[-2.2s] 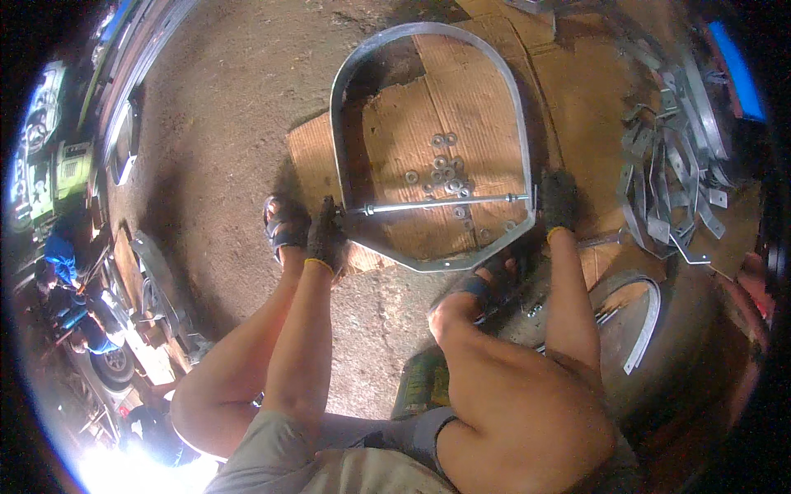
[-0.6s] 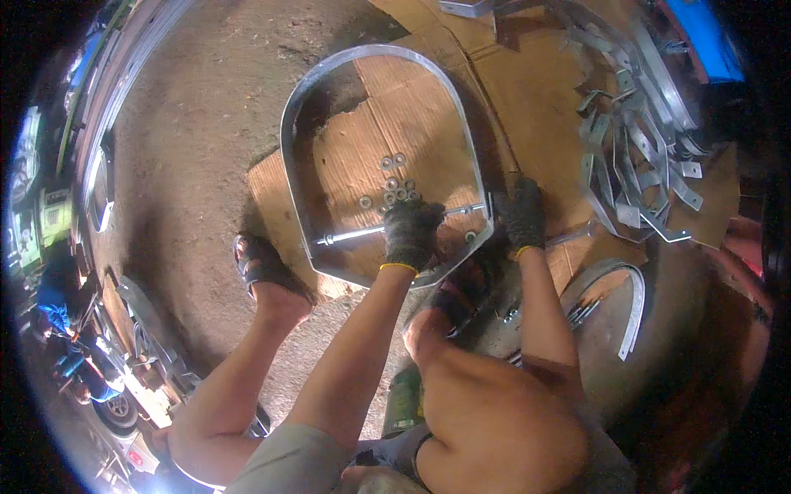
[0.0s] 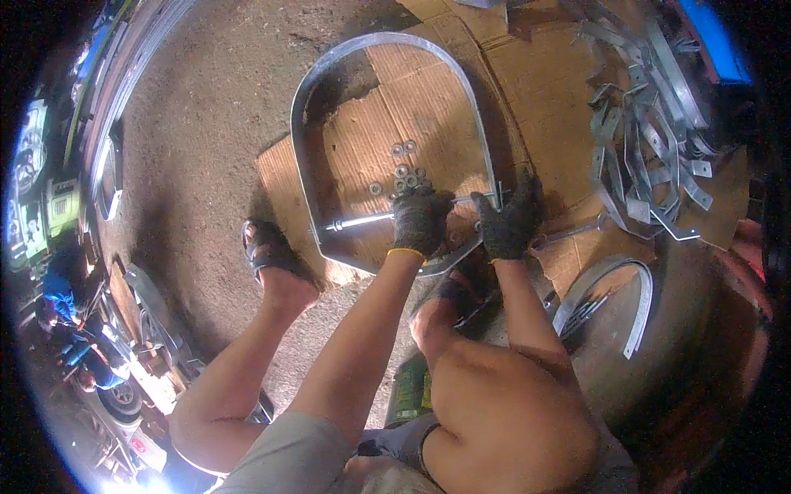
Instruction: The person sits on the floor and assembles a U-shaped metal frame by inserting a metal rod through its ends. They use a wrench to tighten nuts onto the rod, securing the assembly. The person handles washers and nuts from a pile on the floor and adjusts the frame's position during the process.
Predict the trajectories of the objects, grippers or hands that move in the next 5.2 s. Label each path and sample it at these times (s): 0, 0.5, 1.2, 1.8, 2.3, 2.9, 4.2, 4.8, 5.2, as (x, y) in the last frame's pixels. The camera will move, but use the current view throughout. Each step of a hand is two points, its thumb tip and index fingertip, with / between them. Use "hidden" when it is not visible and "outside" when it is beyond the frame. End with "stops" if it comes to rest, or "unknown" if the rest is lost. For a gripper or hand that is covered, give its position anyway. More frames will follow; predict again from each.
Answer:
left hand: (444, 210)/(447, 204) (447, 210)/(449, 204) (447, 205)/(448, 200) (449, 212)/(450, 202) (451, 204)/(449, 198) (452, 203)/(452, 194) (479, 211)/(485, 194) (483, 211)/(485, 195) (476, 211)/(484, 195)
right hand: (481, 196)/(526, 174) (478, 205)/(522, 177) (486, 202)/(520, 175) (490, 196)/(531, 173) (491, 208)/(523, 187) (492, 205)/(527, 182) (515, 203)/(509, 184) stops

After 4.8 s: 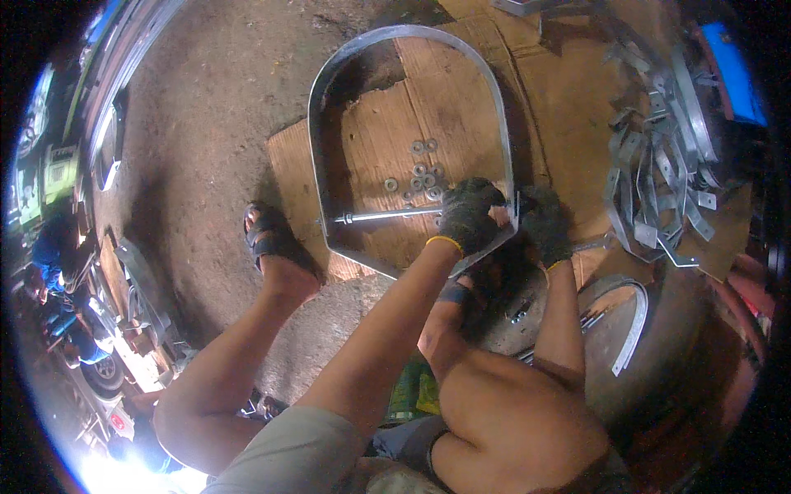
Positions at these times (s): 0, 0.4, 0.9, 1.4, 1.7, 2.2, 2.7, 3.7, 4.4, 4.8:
left hand: (497, 217)/(500, 200) (489, 215)/(499, 200) (506, 224)/(502, 202) (504, 215)/(501, 195) (504, 210)/(499, 198) (506, 210)/(497, 201) (505, 210)/(498, 189) (335, 218)/(336, 212) (350, 220)/(345, 211) (350, 228)/(346, 224)
right hand: (528, 214)/(526, 191) (530, 215)/(526, 190) (526, 212)/(525, 192) (528, 191)/(530, 181) (526, 192)/(528, 182) (525, 206)/(524, 193) (520, 202)/(519, 190) (361, 222)/(355, 198) (361, 209)/(361, 184) (355, 207)/(358, 179)

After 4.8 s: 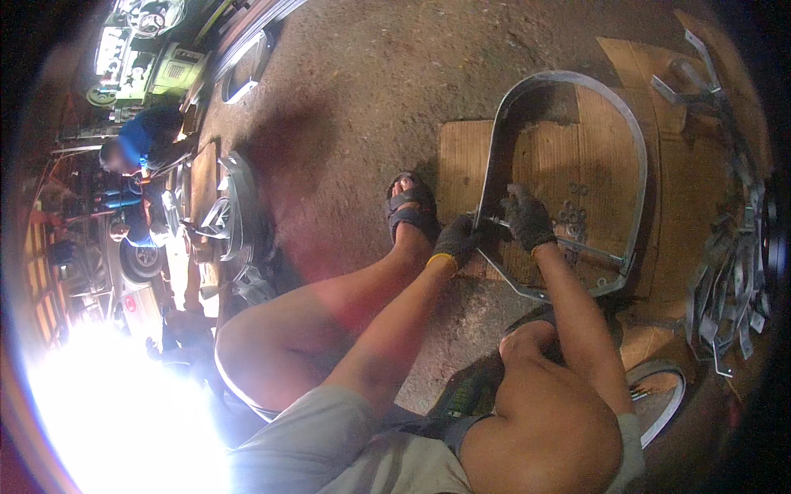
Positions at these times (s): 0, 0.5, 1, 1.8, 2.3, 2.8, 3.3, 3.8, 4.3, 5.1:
left hand: (484, 231)/(479, 226) (487, 233)/(479, 227) (480, 229)/(474, 227) (486, 233)/(479, 228) (485, 232)/(476, 226) (480, 231)/(475, 229) (483, 233)/(475, 228) (490, 232)/(480, 230) (492, 221)/(482, 215) (363, 49)/(352, 53)
right hand: (497, 214)/(505, 191) (494, 221)/(502, 194) (496, 207)/(513, 184) (493, 206)/(512, 175) (491, 212)/(508, 180) (484, 218)/(502, 184) (486, 218)/(507, 183) (496, 209)/(518, 181) (567, 206)/(573, 190) (643, 289)/(651, 275)

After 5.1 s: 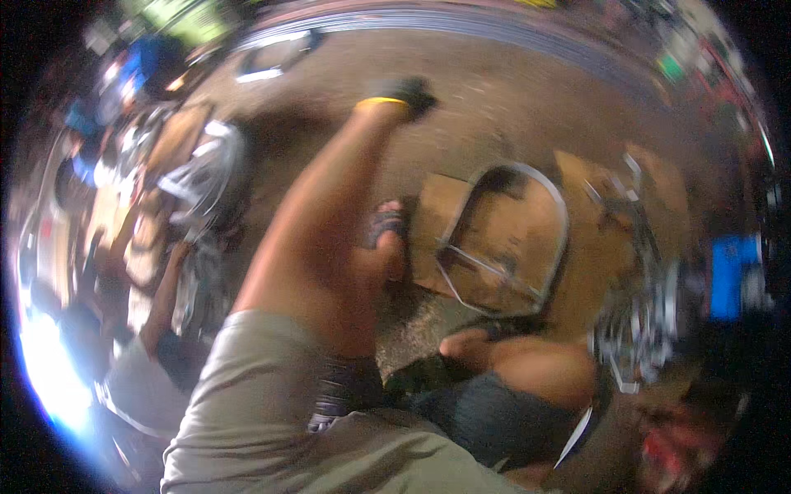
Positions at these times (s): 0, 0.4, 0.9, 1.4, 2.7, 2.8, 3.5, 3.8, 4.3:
U-shaped metal frame with cross rod: (504, 241) (504, 241) (504, 241) (504, 241) (509, 244) (511, 242) (513, 244) (507, 243) (519, 246)
left hand: (443, 111)/(429, 108) (384, 173)/(367, 168) (398, 165)/(391, 159) (427, 215)/(419, 197) (457, 235)/(454, 226) (460, 234)/(457, 225) (460, 237)/(455, 231) (453, 240)/(450, 221) (499, 279)/(507, 266)
right hand: (554, 324)/(560, 318) (551, 360)/(555, 356) (542, 364)/(545, 360) (532, 365)/(533, 364) (533, 313)/(542, 310) (536, 311)/(544, 307) (542, 311)/(539, 313) (547, 322)/(545, 324) (552, 357)/(554, 365)

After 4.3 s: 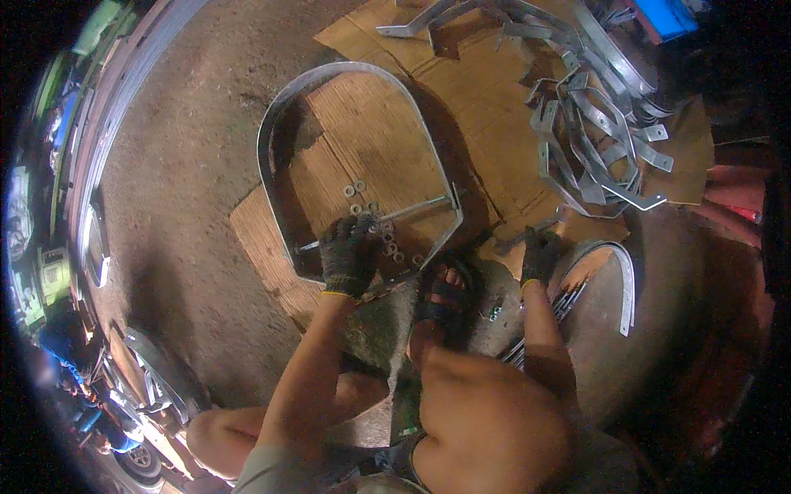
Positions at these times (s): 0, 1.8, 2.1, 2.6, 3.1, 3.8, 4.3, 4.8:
U-shaped metal frame with cross rod: (358, 177) (352, 176) (352, 177) (352, 176) (348, 177) (351, 177) (348, 178) (332, 189)
left hand: (373, 238)/(365, 217) (449, 210)/(435, 201) (448, 207)/(433, 199) (447, 206)/(435, 199) (448, 203)/(436, 196) (452, 207)/(440, 198) (438, 204)/(429, 193) (288, 268)/(292, 266)
right hand: (523, 230)/(534, 234) (461, 197)/(456, 185) (456, 196)/(454, 192) (455, 194)/(452, 192) (455, 190)/(450, 192) (461, 192)/(454, 189) (458, 186)/(447, 187) (327, 233)/(328, 212)

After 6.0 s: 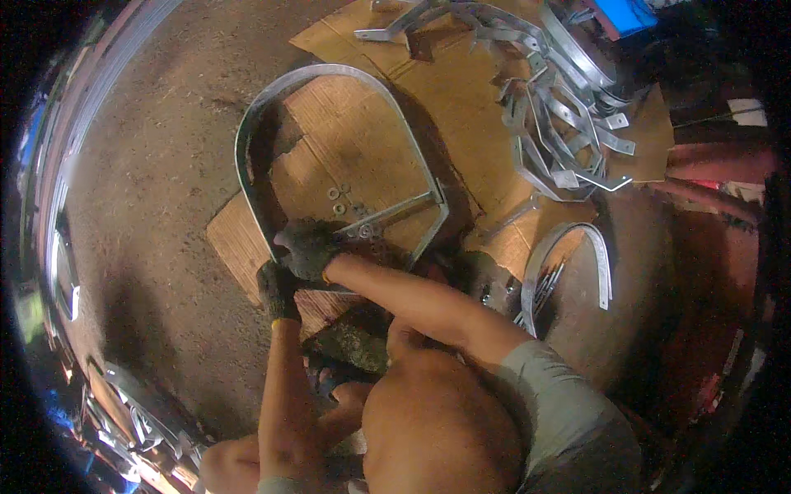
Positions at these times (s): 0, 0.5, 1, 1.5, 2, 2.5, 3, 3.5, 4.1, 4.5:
silver open-ended wrench: (509, 219) (509, 219) (514, 230) (515, 223) (505, 238) (347, 240) (309, 279) (311, 222) (303, 222) (304, 275)
left hand: (295, 265)/(291, 263) (291, 263)/(281, 257) (291, 261)/(280, 255) (296, 259)/(281, 255) (297, 259)/(267, 251) (302, 262)/(276, 255) (300, 257)/(284, 250) stops
right hand: (290, 257)/(290, 244) (522, 245)/(528, 241) (515, 220)/(524, 222) (518, 214)/(526, 213) (515, 223)/(515, 212) (379, 213)/(378, 205) (330, 288)/(314, 279) (312, 226)/(306, 213) (299, 225)/(297, 235) (320, 280)/(303, 267)

